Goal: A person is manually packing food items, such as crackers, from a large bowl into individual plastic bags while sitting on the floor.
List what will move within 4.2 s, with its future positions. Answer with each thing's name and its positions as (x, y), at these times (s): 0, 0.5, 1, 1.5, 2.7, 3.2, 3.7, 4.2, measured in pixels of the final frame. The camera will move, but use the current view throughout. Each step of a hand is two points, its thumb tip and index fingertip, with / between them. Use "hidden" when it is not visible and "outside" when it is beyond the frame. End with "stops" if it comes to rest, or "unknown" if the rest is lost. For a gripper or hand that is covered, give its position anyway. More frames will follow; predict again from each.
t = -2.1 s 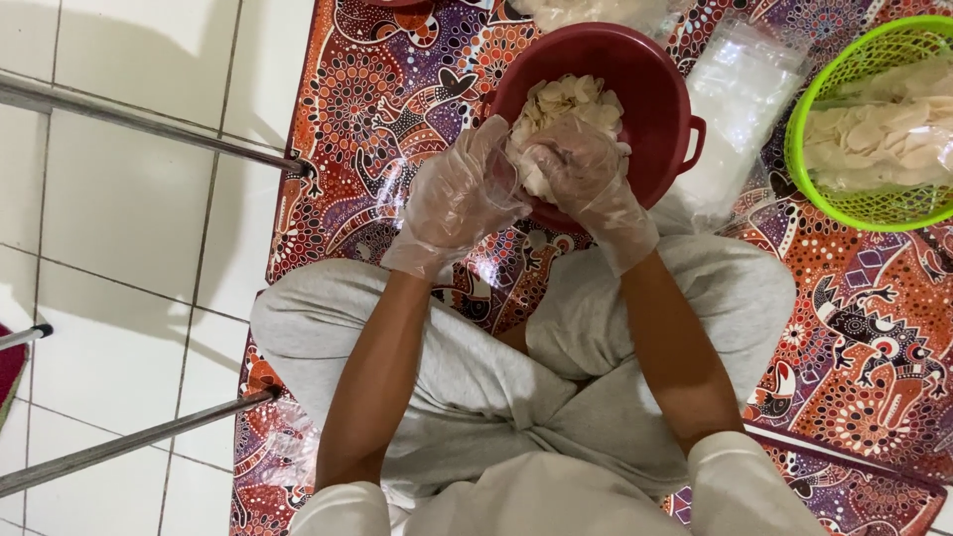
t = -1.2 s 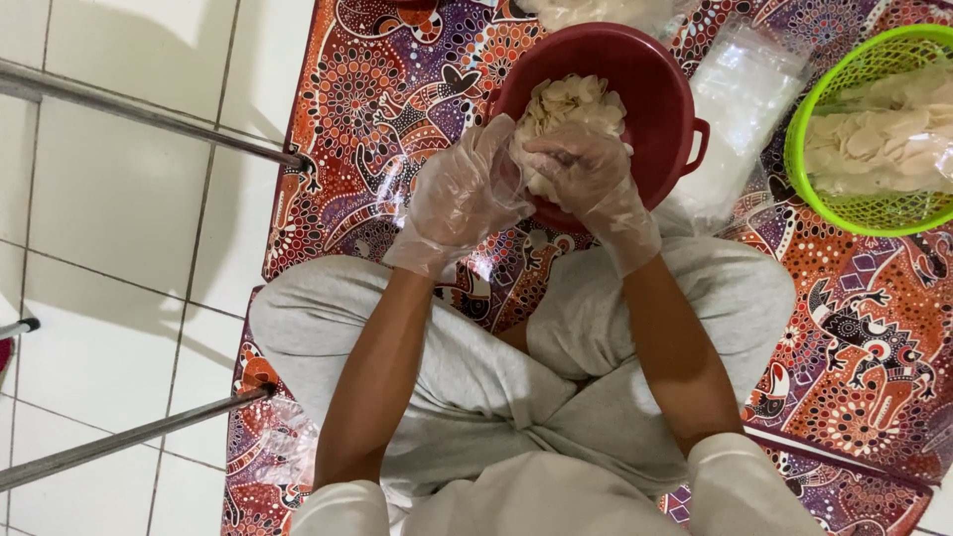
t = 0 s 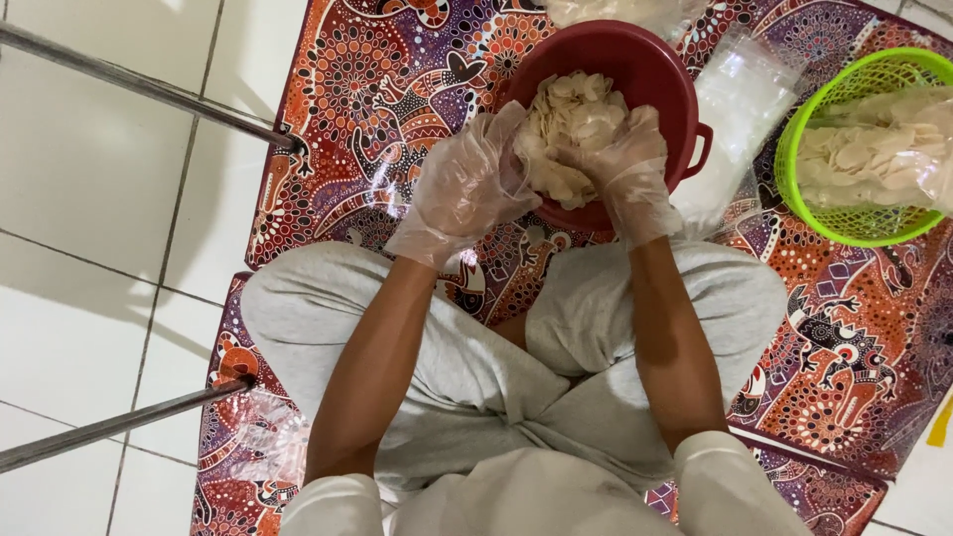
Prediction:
small bunch of pale crackers: hidden hidden hidden (593, 127) (543, 165) (531, 165) (514, 166) hidden
left hand: (540, 201)/(525, 112) (547, 204)/(527, 116) (543, 197)/(529, 106) (538, 202)/(522, 113) (534, 205)/(519, 113) (532, 207)/(517, 113) (542, 205)/(521, 135) (530, 200)/(514, 111)
right hand: (552, 143)/(618, 126) (540, 189)/(577, 142) (567, 150)/(572, 139) (576, 119)/(580, 137) (537, 162)/(547, 163) (538, 163)/(548, 158) (543, 155)/(548, 152) (542, 181)/(594, 143)

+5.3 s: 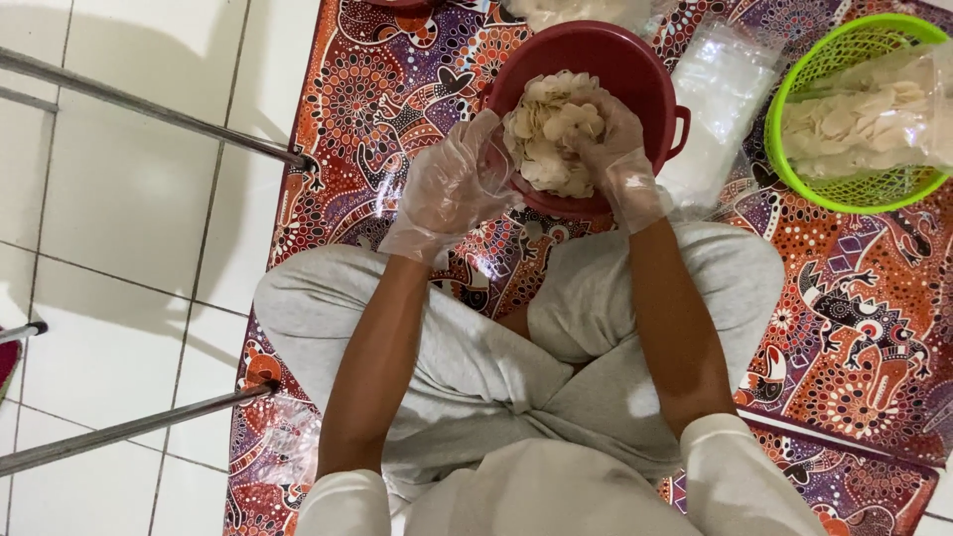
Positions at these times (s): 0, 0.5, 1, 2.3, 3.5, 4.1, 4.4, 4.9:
left hand: (530, 197)/(504, 122) (527, 205)/(501, 123) (523, 187)/(476, 115) (525, 200)/(490, 132) (531, 183)/(490, 130) (524, 197)/(486, 117) stops
right hand: (567, 140)/(572, 100) (587, 122)/(581, 102) (564, 152)/(585, 151) (546, 155)/(542, 151) (516, 170)/(535, 179) (539, 132)/(540, 130) (546, 128)/(551, 123) (534, 132)/(534, 130)

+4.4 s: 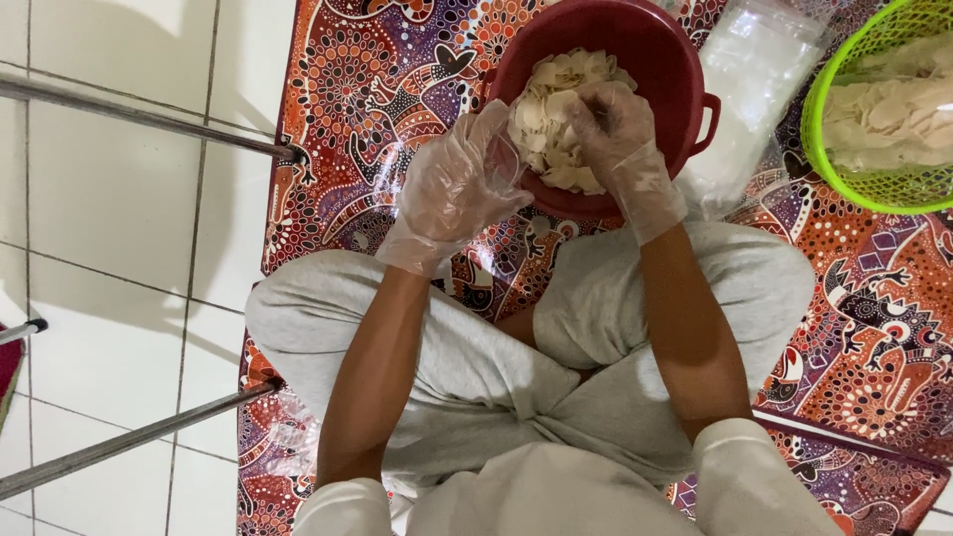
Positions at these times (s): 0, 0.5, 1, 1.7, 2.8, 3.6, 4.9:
small clear plastic bag: (500, 159) (501, 161) (501, 160) (501, 159) (407, 131) (455, 129) (489, 151)
small bunch of pale crackers: (561, 106) (547, 113) (500, 154) hidden hidden hidden hidden
left hand: (541, 189)/(498, 102) (535, 195)/(502, 101) (525, 194)/(503, 103) (524, 193)/(501, 100) (477, 120)/(392, 71) (525, 153)/(459, 72) (539, 177)/(493, 106)
right hand: (568, 110)/(574, 104) (554, 119)/(555, 115) (546, 123)/(548, 119) (554, 120)/(554, 99) (571, 120)/(564, 98) (580, 141)/(582, 142) (576, 97)/(578, 68)

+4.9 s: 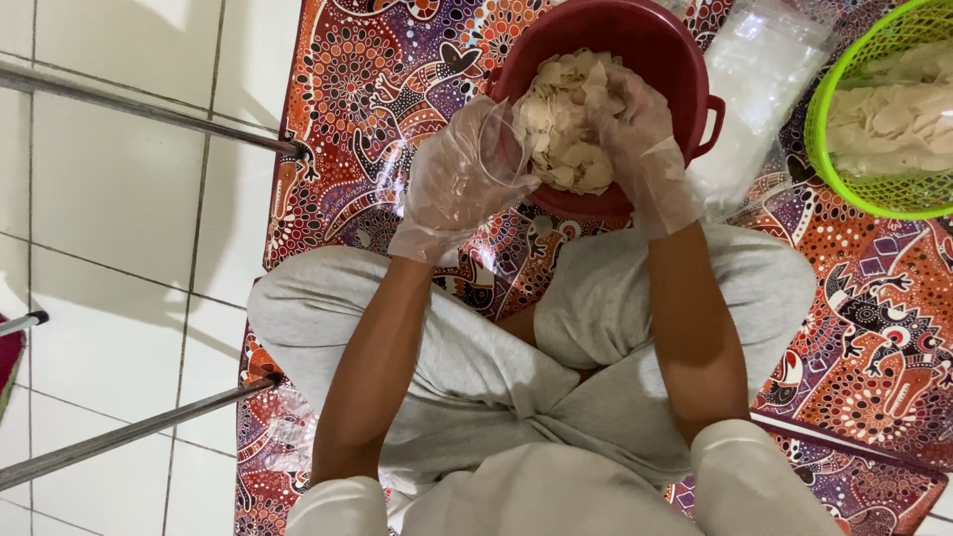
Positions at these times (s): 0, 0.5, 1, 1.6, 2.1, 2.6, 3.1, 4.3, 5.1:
small bunch of pale crackers: hidden hidden hidden hidden hidden hidden hidden (606, 103) (578, 127)
left hand: (548, 176)/(503, 104) (547, 176)/(505, 112) (547, 178)/(509, 109) (548, 183)/(514, 106) (549, 185)/(511, 106) (550, 187)/(516, 105) (546, 188)/(510, 103) (545, 185)/(505, 102) (537, 193)/(508, 106)
right hand: (586, 97)/(588, 68) (574, 115)/(576, 96) (582, 111)/(584, 107) (551, 138)/(544, 122) (548, 138)/(556, 124) (568, 111)/(561, 94) (552, 174)/(596, 102) (577, 116)/(581, 88) (547, 139)/(549, 119)

